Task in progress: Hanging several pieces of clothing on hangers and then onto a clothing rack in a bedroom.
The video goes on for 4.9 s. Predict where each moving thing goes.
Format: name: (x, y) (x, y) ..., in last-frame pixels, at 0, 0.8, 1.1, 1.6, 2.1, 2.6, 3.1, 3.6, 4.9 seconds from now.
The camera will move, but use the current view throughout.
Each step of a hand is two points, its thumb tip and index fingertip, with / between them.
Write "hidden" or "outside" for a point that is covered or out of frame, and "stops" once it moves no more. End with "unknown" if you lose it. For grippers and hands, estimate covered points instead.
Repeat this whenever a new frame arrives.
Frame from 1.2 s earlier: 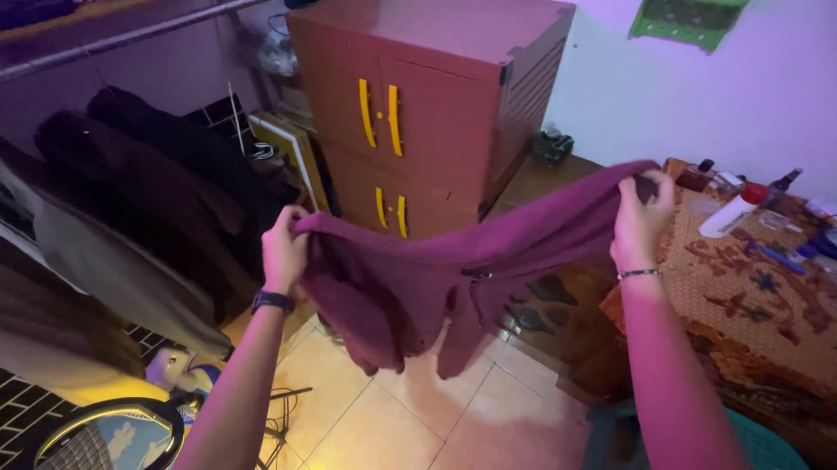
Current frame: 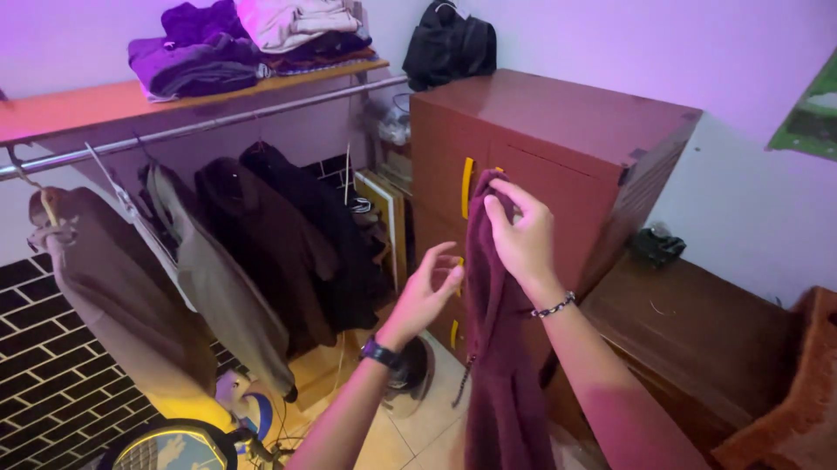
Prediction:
maroon hoodie: (501, 339) (452, 221) (426, 200) (408, 181) (402, 176) (406, 172) (402, 165) (407, 182) (404, 195)
left hand: (461, 269)/(454, 246) (444, 141)/(451, 138) (397, 110)/(399, 115) (374, 105)/(383, 109) (392, 103)/(398, 112) (382, 110)/(379, 114) (382, 138)/(385, 140) (380, 214)/(383, 216) (378, 260)/(379, 254)
right hand: (489, 198)/(494, 181) (463, 102)/(458, 91) (431, 90)/(427, 83) (401, 93)/(395, 93) (415, 86)/(414, 90) (399, 69)/(403, 72) (400, 119)/(403, 115) (398, 207)/(399, 200) (396, 261)/(396, 266)

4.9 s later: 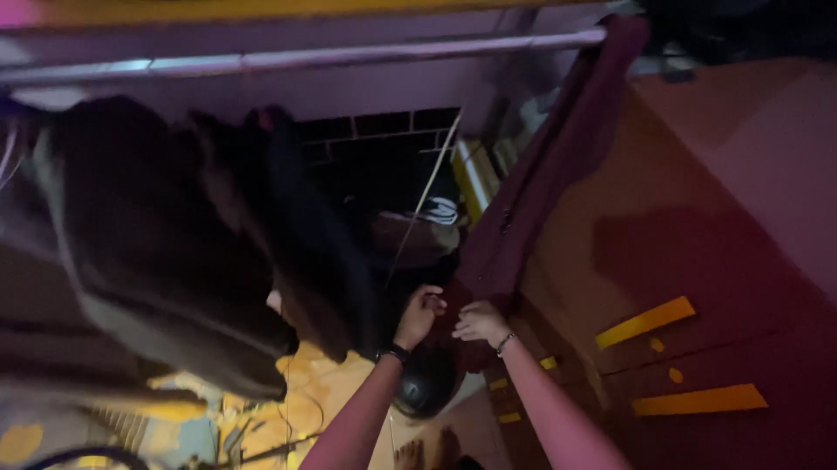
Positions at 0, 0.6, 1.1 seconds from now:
left hand: (436, 299)/(441, 289) (311, 425)/(310, 411) outside
right hand: (460, 311)/(459, 311) (313, 400)/(294, 427) outside

